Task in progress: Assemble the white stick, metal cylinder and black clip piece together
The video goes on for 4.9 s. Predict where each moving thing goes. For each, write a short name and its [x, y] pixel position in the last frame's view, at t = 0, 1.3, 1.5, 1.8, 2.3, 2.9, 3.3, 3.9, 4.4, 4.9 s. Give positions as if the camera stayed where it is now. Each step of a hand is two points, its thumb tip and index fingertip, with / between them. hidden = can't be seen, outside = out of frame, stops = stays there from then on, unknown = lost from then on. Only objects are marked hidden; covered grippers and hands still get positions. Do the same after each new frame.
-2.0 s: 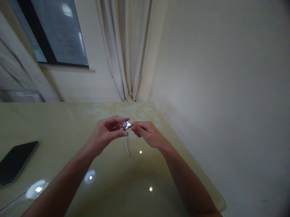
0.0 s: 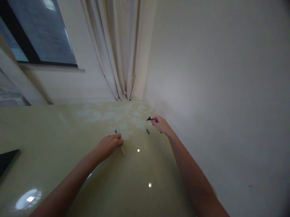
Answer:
black and silver razor handle: [155, 121] [154, 128] stops
small metal razor cartridge: [148, 131] [148, 131] [148, 131] [146, 131] [124, 123] [119, 121] [124, 120] [124, 123] stops
white stick with dark brush tip: [120, 143] [157, 123] [156, 121] [155, 121] [146, 121] [131, 119] [136, 123] stops
left hand: [118, 144]/[120, 148] [143, 128]/[145, 127] [145, 134]/[143, 128] [145, 133]/[143, 130] [125, 126]/[120, 123] [121, 125]/[119, 118] [126, 125]/[124, 117] [126, 125]/[121, 122] [129, 128]/[126, 121] [129, 127]/[127, 119]
right hand: [152, 121]/[151, 121] [153, 116]/[149, 123] [154, 115]/[152, 121] [152, 116]/[151, 122] [140, 120]/[139, 124] [122, 119]/[124, 125] [125, 119]/[128, 124] [127, 121]/[129, 124] [125, 122]/[129, 124] [123, 124]/[127, 126]

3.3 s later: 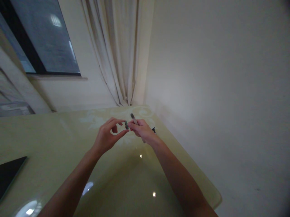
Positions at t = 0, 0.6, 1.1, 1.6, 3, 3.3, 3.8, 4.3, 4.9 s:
small metal razor cartridge: [126, 125] [127, 128] [130, 129] [129, 127] [122, 123] [122, 123] [121, 123] [121, 122] [123, 124]
white stick with dark brush tip: [138, 128] [140, 129] [140, 130] [138, 130] [134, 124] stops
right hand: [127, 124]/[130, 129] [129, 126]/[131, 128] [127, 127]/[131, 129] [126, 129]/[129, 130] [129, 124]/[125, 122] [130, 123]/[126, 122] [130, 124]/[125, 123] [129, 126]/[124, 124] [130, 124]/[125, 122]

